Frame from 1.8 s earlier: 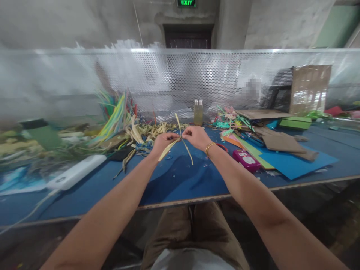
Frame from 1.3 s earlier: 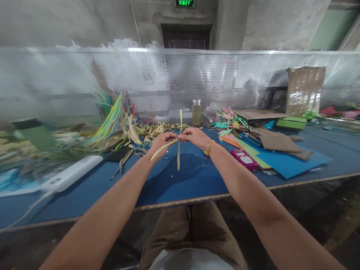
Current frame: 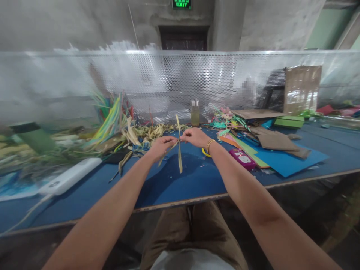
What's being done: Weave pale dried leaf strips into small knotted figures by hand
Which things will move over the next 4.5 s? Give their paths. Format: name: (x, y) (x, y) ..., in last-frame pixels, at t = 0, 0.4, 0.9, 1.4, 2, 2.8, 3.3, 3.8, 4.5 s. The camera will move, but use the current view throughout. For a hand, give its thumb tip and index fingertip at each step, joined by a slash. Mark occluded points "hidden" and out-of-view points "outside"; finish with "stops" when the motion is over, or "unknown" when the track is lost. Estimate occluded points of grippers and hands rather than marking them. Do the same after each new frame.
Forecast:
knotted pale dried leaf strips: (178, 140) (177, 140) (178, 138) (176, 138) (179, 140) (174, 131) (173, 133) (172, 133) (175, 138)
left hand: (178, 142)/(179, 142) (177, 141)/(177, 143) (176, 138)/(178, 142) (178, 139)/(179, 139) (179, 143)/(179, 142) (172, 134)/(177, 132) (174, 136)/(173, 133) (172, 135)/(171, 134) (177, 139)/(177, 140)
right hand: (180, 138)/(183, 142) (179, 138)/(183, 141) (178, 136)/(183, 139) (178, 134)/(180, 135) (177, 135)/(178, 138) (178, 130)/(185, 139) (173, 141)/(174, 145) (171, 141)/(173, 146) (175, 133)/(176, 136)

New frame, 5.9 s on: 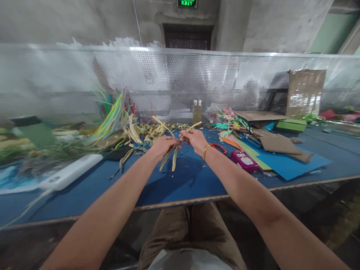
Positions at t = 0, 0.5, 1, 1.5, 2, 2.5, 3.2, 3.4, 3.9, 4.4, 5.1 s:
left hand: (180, 142)/(179, 145) (182, 142)/(180, 143) (180, 143)/(179, 143) (180, 142)/(179, 144) (179, 143)/(178, 144) (180, 141)/(178, 142) (182, 143)/(180, 143) (182, 143)/(180, 144) (182, 142)/(181, 143) (177, 135)/(178, 137) (177, 136)/(176, 137)
right hand: (181, 132)/(181, 135) (189, 129)/(184, 130) (193, 122)/(189, 125) (195, 125)/(193, 125) (191, 122)/(193, 126) (187, 124)/(188, 131) (194, 125)/(193, 126) (197, 124)/(195, 126) (196, 121)/(193, 127) (172, 146)/(177, 152) (171, 147)/(174, 154)

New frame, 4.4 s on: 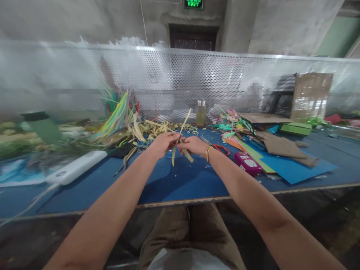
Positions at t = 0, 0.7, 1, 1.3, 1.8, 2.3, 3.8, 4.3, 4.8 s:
right hand: (176, 145)/(181, 152) (175, 146)/(178, 153) (182, 147)/(184, 153) (183, 145)/(185, 151) (184, 146)/(185, 149) (184, 141)/(185, 145) (181, 140)/(182, 145) (180, 138)/(183, 144) (181, 140)/(185, 144)

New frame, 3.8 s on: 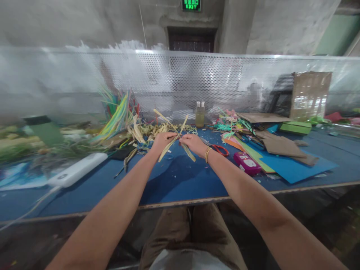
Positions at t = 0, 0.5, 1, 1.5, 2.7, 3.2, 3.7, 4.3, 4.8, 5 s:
right hand: (180, 141)/(182, 146) (180, 140)/(183, 145) (180, 141)/(184, 145) (179, 141)/(185, 145) (178, 141)/(185, 145) (176, 140)/(184, 147) (185, 130)/(190, 139) (183, 131)/(188, 135) (176, 142)/(181, 146) (178, 142)/(179, 147)

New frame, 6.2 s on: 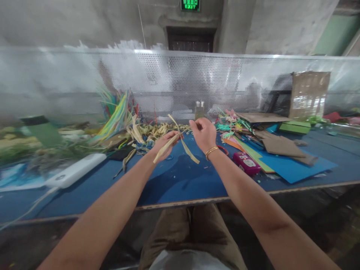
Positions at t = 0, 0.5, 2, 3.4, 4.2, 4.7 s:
knotted pale dried leaf strips: (180, 133) (184, 140) (183, 136) (181, 140) (183, 140) (182, 144)
left hand: (181, 136)/(181, 137) (182, 143)/(185, 144) (181, 138)/(182, 137) (184, 141)/(181, 142) (184, 139)/(183, 142) (184, 145)/(182, 147)
right hand: (191, 121)/(193, 130) (181, 135)/(182, 139) (183, 130)/(186, 136) (181, 132)/(187, 139) (183, 132)/(185, 137) (185, 132)/(186, 130)

